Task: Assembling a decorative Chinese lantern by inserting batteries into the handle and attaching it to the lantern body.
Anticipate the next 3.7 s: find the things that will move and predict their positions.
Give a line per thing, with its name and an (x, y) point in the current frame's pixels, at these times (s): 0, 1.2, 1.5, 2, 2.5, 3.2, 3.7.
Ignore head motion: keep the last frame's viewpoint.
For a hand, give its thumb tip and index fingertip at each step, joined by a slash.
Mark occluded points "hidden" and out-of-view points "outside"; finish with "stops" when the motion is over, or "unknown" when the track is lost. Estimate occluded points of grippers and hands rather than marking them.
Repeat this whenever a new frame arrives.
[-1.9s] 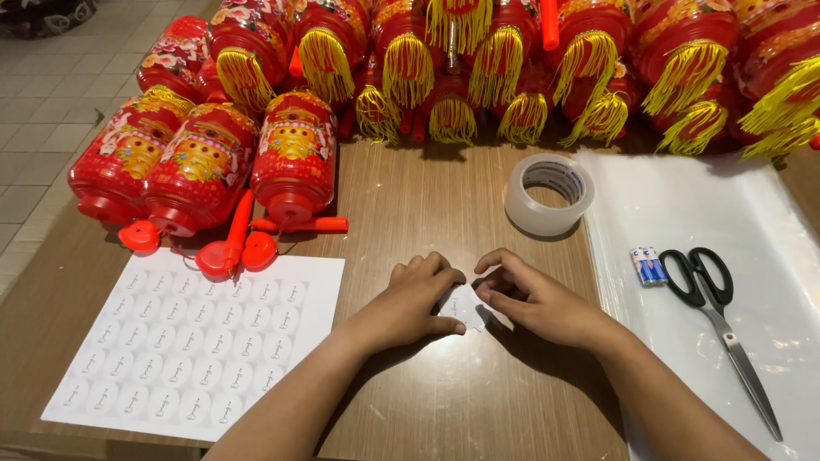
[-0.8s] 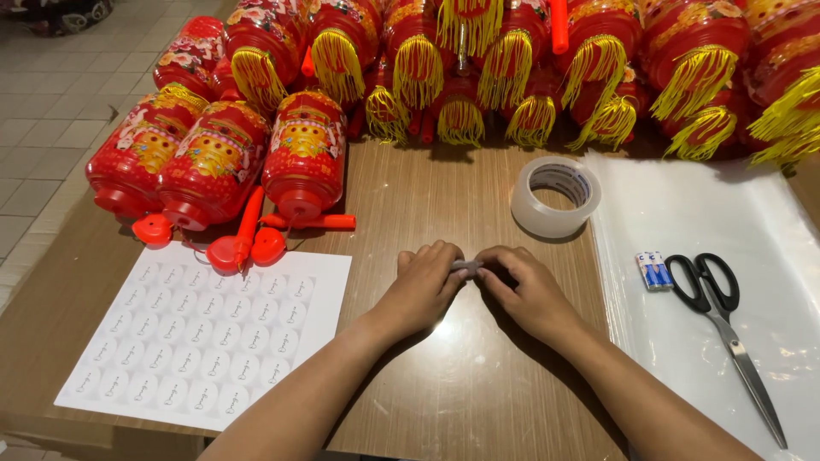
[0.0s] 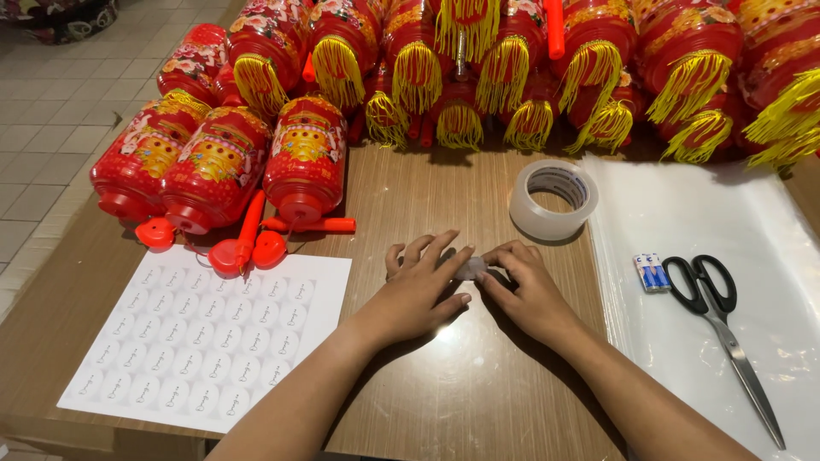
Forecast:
left hand: (466, 300)/(471, 252) (483, 302)/(477, 242) (477, 303)/(470, 246) (463, 269)/(461, 267) (458, 264)/(458, 262) (465, 272)/(468, 264) (459, 263)/(448, 222)
right hand: (480, 278)/(481, 265) (483, 279)/(482, 267) (485, 278)/(482, 264) (469, 295)/(469, 246) (468, 292)/(479, 236) (484, 279)/(483, 270) (486, 274)/(479, 265)

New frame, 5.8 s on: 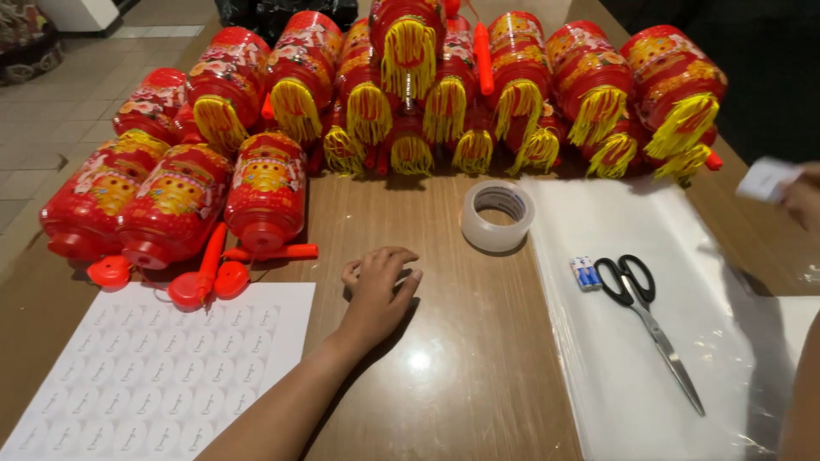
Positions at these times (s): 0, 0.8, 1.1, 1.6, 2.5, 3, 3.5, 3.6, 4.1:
small white folded paper: (767, 181) (737, 261) stops
blue and white battery: (591, 271) (591, 271) (591, 271) (585, 265) (456, 287) (466, 296) (455, 304) (453, 308) hidden
blue and white battery: (580, 273) (580, 273) (580, 273) (575, 266) (453, 290) (461, 298) (449, 305) (448, 310) hidden
red lantern with yellow tassel: (268, 191) (268, 191) (268, 191) (268, 191) (268, 191) (268, 191) (267, 174) (269, 178) (331, 166)
red plastic handle tube: (292, 252) (292, 252) (292, 252) (292, 252) (292, 252) (292, 252) (292, 252) (292, 252) (300, 272)
red handle cap with cord: (240, 255) (240, 255) (240, 255) (240, 255) hidden hidden hidden hidden (257, 264)
red lantern handle stick: (211, 261) (211, 261) (211, 261) (211, 261) (211, 261) (211, 261) (221, 269) (223, 270) (238, 282)
left hand: (417, 273)/(420, 265) (419, 275)/(422, 271) (418, 274)/(421, 271) (421, 275)/(422, 271) (337, 170)/(327, 158) (366, 11)/outside (294, 183)/(233, 157) (297, 193)/(234, 160) (293, 184)/(288, 154)
right hand: (773, 210)/(766, 210) (745, 251)/(749, 252) (666, 213)/(668, 208) (569, 274)/(589, 262) (446, 298)/(441, 286) (443, 297)/(459, 305) (433, 312)/(452, 312) (433, 316)/(449, 314) (436, 308)/(450, 299)

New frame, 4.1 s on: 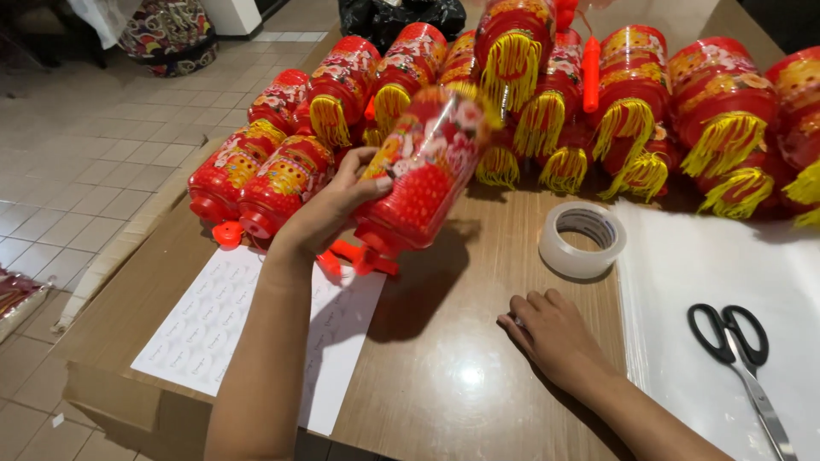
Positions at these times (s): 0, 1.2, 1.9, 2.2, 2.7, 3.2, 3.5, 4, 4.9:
red lantern with yellow tassel: (423, 169) (451, 132) (347, 104) (369, 261) (442, 234) (458, 221) stops
red plastic handle tube: (378, 262) (407, 324) (549, 359) (537, 365) (529, 335) (531, 322) (534, 330) (527, 329) (541, 325)
red handle cap with cord: (343, 248) (440, 317) (519, 308) (487, 355) (483, 320) (490, 302) (492, 320) stops
red lantern handle stick: (327, 261) (353, 256) stops
left hand: (386, 182)/(385, 154) (428, 155)/(417, 151) (355, 165)/(298, 122) (364, 294)/(343, 227) (436, 271)/(450, 197) (477, 285)/(489, 243) (494, 334)/(496, 316) (489, 322)/(492, 307) (490, 321)/(480, 313)
right hand: (500, 322)/(517, 316) (525, 300)/(537, 279) (501, 332)/(513, 334) (518, 374)/(512, 363) (514, 344)/(506, 326) (521, 322)/(513, 322) (513, 336)/(513, 339) (511, 332)/(512, 338) (515, 332)/(517, 331)

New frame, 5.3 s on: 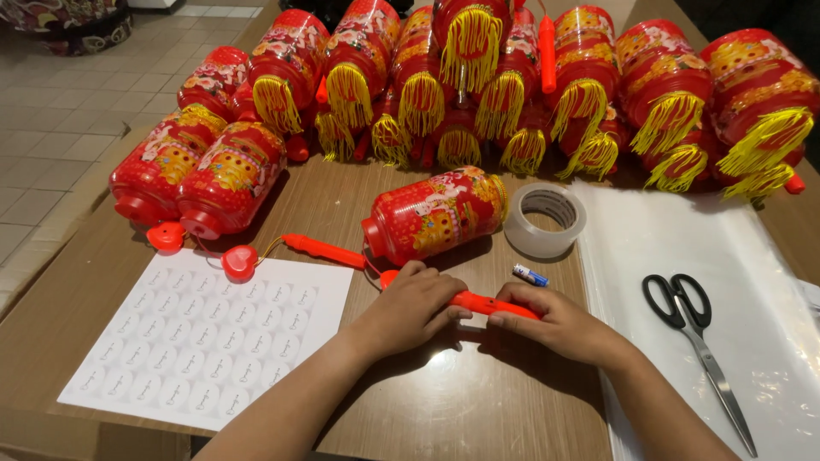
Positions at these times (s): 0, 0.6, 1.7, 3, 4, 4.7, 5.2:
blue and white battery: (516, 292) (516, 292) hidden hidden (524, 297) (531, 287) (497, 292)
red plastic handle tube: (514, 311) (508, 311) (510, 313) (503, 301) (466, 292) (486, 307) (484, 314)
red handle cap with cord: (468, 301) (465, 300) (462, 303) (446, 300) (442, 307) hidden hidden
left hand: (469, 316)/(466, 295) (467, 312)/(463, 294) (467, 303)/(456, 309) (457, 309)/(464, 290) (476, 313)/(472, 282) (485, 330)/(495, 298) (486, 337)/(496, 303)
right hand: (491, 322)/(494, 320) (485, 322)/(481, 312) (490, 323)/(488, 314) (493, 314)/(493, 305) (528, 268)/(524, 253) (530, 283)/(521, 255) (505, 302)/(496, 272)

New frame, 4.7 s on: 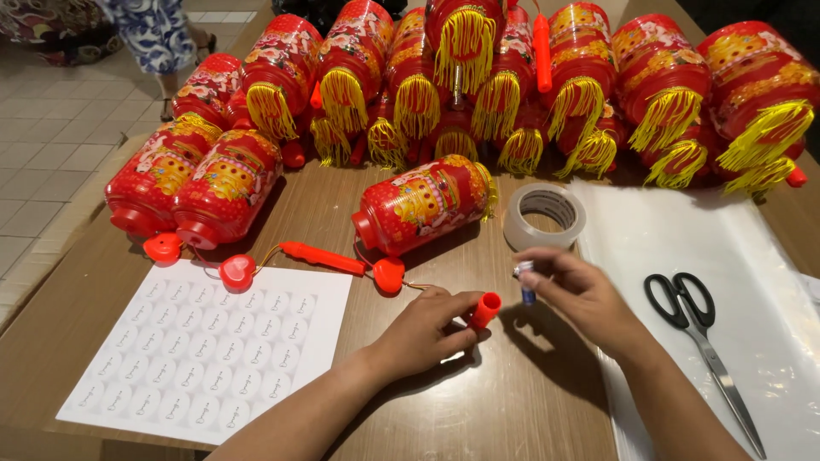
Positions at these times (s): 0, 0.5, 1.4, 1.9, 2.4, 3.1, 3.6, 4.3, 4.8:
blue and white battery: (524, 269) (520, 270) (513, 273) (477, 296) (493, 278) (466, 296) hidden hidden hidden
blue and white battery: (528, 291) (493, 298) (496, 290) hidden hidden hidden hidden hidden hidden
red plastic handle tube: (483, 312) (482, 319) (481, 311) (475, 313) (483, 300) (496, 309) (500, 303) (495, 299) (493, 301)
red handle cap with cord: hidden hidden hidden hidden (439, 316) (441, 291) (456, 289) (456, 293) (457, 297)
left hand: (483, 336)/(492, 303) (484, 342)/(494, 307) (476, 335)/(484, 302) (472, 335)/(482, 302) (464, 344)/(460, 302) (463, 312)/(451, 286) (455, 287)/(460, 280) (461, 290)/(459, 291) (461, 293)/(463, 302)
right hand: (527, 287)/(517, 259) (501, 308)/(492, 277) (511, 282)/(511, 259) (492, 311)/(477, 288) (484, 306)/(478, 278) (483, 316)/(473, 289) (486, 315)/(476, 285) (490, 313)/(481, 287) (493, 317)/(483, 293)

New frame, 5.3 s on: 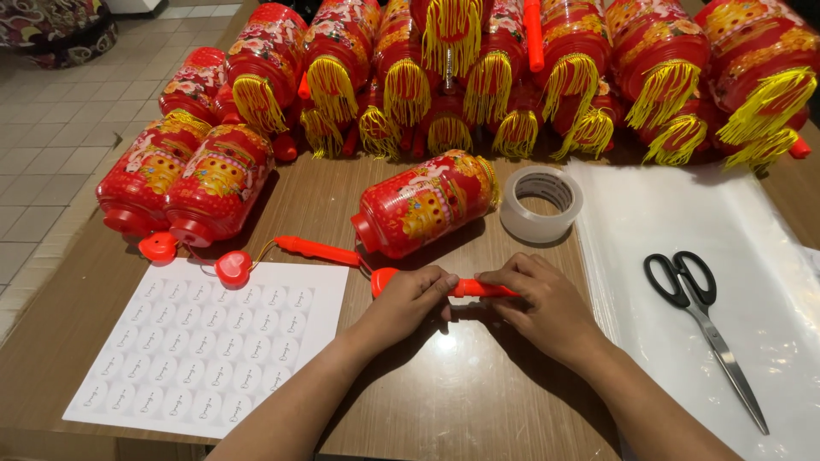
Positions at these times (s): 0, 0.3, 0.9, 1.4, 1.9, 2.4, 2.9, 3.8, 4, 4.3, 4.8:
red plastic handle tube: (488, 288) (487, 288) (488, 290) (487, 291) (486, 293) (495, 303) (505, 302) (500, 295) (503, 292) (494, 296) (500, 315)
red handle cap with cord: (455, 287) (454, 286) (457, 289) (459, 288) (458, 292) (458, 295) (452, 292) (447, 287) (447, 285) (450, 289) (464, 306)
left hand: (455, 278)/(457, 298) (456, 277)/(457, 299) (456, 281)/(460, 297) (458, 283)/(460, 296) (457, 284)/(465, 296) (460, 290)/(469, 288) (465, 298)/(462, 293) (460, 294)/(460, 283) (460, 294)/(460, 281) (463, 298)/(465, 281) (473, 318)/(479, 294)
right hand: (492, 305)/(481, 283) (493, 303)/(479, 284) (493, 307)/(480, 286) (489, 305)/(477, 287) (484, 306)/(475, 287) (476, 309)/(465, 288) (534, 202)/(547, 157) (527, 151)/(547, 114) (504, 219)/(493, 187) (481, 311)/(473, 283) (486, 315)/(470, 316)

